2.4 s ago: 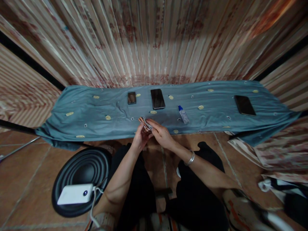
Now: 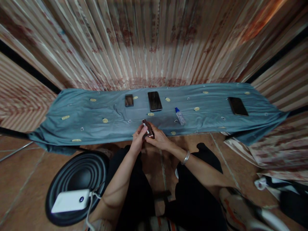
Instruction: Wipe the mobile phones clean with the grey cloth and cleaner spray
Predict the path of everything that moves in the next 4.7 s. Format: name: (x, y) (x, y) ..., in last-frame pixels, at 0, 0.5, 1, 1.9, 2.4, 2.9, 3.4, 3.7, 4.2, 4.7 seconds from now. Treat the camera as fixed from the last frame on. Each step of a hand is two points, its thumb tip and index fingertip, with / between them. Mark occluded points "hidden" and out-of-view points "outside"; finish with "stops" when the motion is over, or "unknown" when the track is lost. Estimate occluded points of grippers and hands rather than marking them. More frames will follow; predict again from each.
rose-gold flip phone: (149, 129) (150, 124) (145, 127) (144, 130) (143, 131) (147, 132) (155, 134) (154, 132) (151, 133) (150, 131)
grey cloth: (146, 133) (149, 136) (151, 138) (152, 130) (151, 132) (158, 122) (164, 116) (156, 118) (149, 120) (153, 119)
left hand: (147, 127)/(147, 124) (139, 124)/(140, 122) (136, 121)/(143, 119) (135, 125)/(143, 121) (135, 125)/(144, 121) (139, 127)/(151, 126) (149, 131)/(159, 133) (147, 129)/(159, 131) (145, 128)/(153, 126) (142, 127)/(154, 127)
right hand: (145, 138)/(143, 121) (149, 127)/(147, 128) (147, 125)/(146, 136) (147, 138)/(146, 124) (147, 138)/(144, 127) (155, 124)/(153, 117) (160, 117)/(160, 111) (155, 121)/(153, 112) (153, 128)/(145, 120) (156, 124)/(149, 116)

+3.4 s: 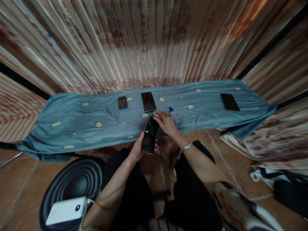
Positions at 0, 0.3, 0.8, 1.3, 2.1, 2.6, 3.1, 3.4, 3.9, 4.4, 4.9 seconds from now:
rose-gold flip phone: (150, 135) (149, 133) (146, 134) (145, 132) (136, 128) (142, 129) (147, 135) (145, 132) (145, 131) (145, 135) (140, 131)
grey cloth: (158, 116) (150, 119) (144, 122) (147, 120) (137, 137) (145, 126) (145, 121) (149, 119) (149, 120) (144, 124) (137, 138)
left hand: (144, 132)/(154, 134) (142, 131)/(154, 131) (139, 130)/(148, 127) (136, 129)/(149, 128) (124, 129)/(139, 126) (134, 129)/(143, 125) (141, 130)/(148, 128) (139, 130)/(148, 129) (138, 130)/(146, 127) (136, 128)/(146, 125) (128, 130)/(148, 130)
right hand: (154, 117)/(153, 112) (149, 122)/(146, 113) (148, 129)/(138, 122) (151, 125)/(143, 117) (143, 146)/(132, 140) (145, 133)/(142, 124) (143, 131)/(140, 121) (146, 127)/(146, 116) (145, 127)/(146, 117) (140, 134)/(140, 122) (135, 156)/(130, 139)

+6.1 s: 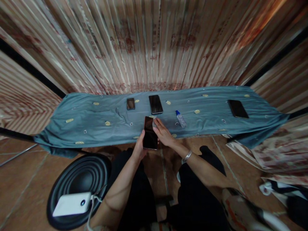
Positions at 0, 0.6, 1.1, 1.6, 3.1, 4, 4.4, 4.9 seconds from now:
rose-gold flip phone: (151, 133) (146, 130) (147, 131) (155, 133) (146, 128) (145, 126) (160, 134) (160, 133)
grey cloth: (155, 124) (153, 134) (147, 139) (150, 126) (152, 130) (161, 140) (174, 129) (175, 126)
left hand: (145, 131)/(153, 129) (142, 128)/(147, 126) (137, 128)/(151, 129) (149, 130)/(153, 126) (141, 128)/(146, 126) (139, 125)/(146, 122) (154, 131)/(162, 131) (153, 130)/(161, 130)
right hand: (153, 128)/(153, 119) (150, 139)/(149, 130) (144, 156)/(142, 139) (149, 138)/(147, 125) (151, 134)/(149, 125) (163, 139)/(156, 137) (171, 117)/(167, 121) (169, 119)/(167, 119)

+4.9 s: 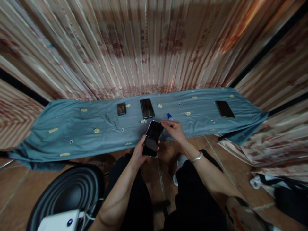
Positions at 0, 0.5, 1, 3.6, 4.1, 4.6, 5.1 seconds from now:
rose-gold flip phone: (153, 138) (142, 140) (141, 139) (144, 102) stops
grey cloth: (167, 130) (151, 141) (160, 142) hidden (146, 125) (142, 127) (145, 127)
left hand: (145, 135)/(153, 134) (133, 132)/(140, 131) (132, 133)/(139, 129) (145, 109)/(142, 103) (140, 115)/(137, 111) (141, 126)/(142, 126) (146, 126)/(147, 127)
right hand: (160, 124)/(158, 123) (152, 144)/(145, 141) (154, 136)/(155, 141) (151, 102)/(152, 106) (146, 122)/(145, 119) (145, 128)/(139, 122) (145, 125)/(144, 122)

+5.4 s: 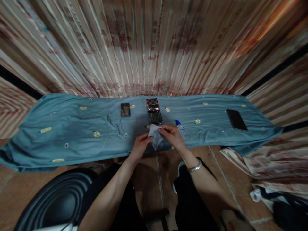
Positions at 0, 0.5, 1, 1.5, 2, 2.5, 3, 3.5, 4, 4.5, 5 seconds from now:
grey cloth: (155, 136) (160, 137) (159, 136) (151, 139) (156, 137) (154, 134) (155, 132) (151, 130) (150, 131) (152, 134) (150, 134)
spray bottle with blue cap: (181, 129) (181, 129) (181, 129) (181, 129) (181, 129) (182, 128) (182, 130) (182, 130) (182, 130) (180, 128) (171, 136)
left hand: (156, 138)/(156, 136) (160, 141)/(159, 142) (156, 137)/(157, 140) (149, 131)/(152, 133) (153, 135)/(154, 134) (149, 132)/(150, 131) (152, 130)/(154, 129) (152, 131)/(153, 130) (148, 129)/(150, 128) (150, 131)/(150, 130) (147, 131)/(149, 130)
right hand: (157, 129)/(156, 128) (163, 125)/(163, 124) (163, 126)/(162, 124) (155, 144)/(151, 141) (160, 137)/(158, 128) (178, 125)/(179, 119) (160, 134)/(161, 127) (156, 143)/(149, 136) (159, 143)/(151, 139) (174, 125)/(176, 128) (168, 127)/(158, 127)

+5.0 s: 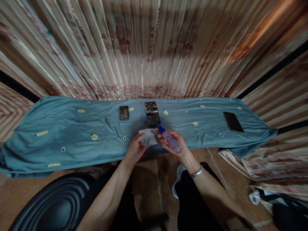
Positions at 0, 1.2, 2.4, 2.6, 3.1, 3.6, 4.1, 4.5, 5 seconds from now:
grey cloth: (149, 137) (146, 140) (146, 141) (147, 142) (150, 146) (149, 144) (158, 143) (162, 145) (163, 131)
spray bottle with blue cap: (170, 139) (159, 145) (161, 148) (166, 140) (176, 132) stops
small black phone: (124, 113) (124, 113) (124, 113) (124, 113) (124, 113) (124, 113) (124, 113) (124, 113) (142, 130)
left hand: (145, 133)/(147, 133) (145, 136)/(148, 135) (142, 137)/(146, 136) (142, 138)/(146, 136) (147, 141)/(148, 140) (151, 141)/(151, 138) (133, 119)/(122, 109) (129, 118)/(120, 108) (142, 136)/(138, 126)
right hand: (167, 130)/(157, 130) (154, 146)/(148, 136) (155, 145)/(150, 136) (162, 140)/(158, 128) (160, 133)/(159, 126) (151, 142)/(149, 140) (162, 140)/(162, 139) (166, 142)/(165, 141) (168, 128)/(168, 129)

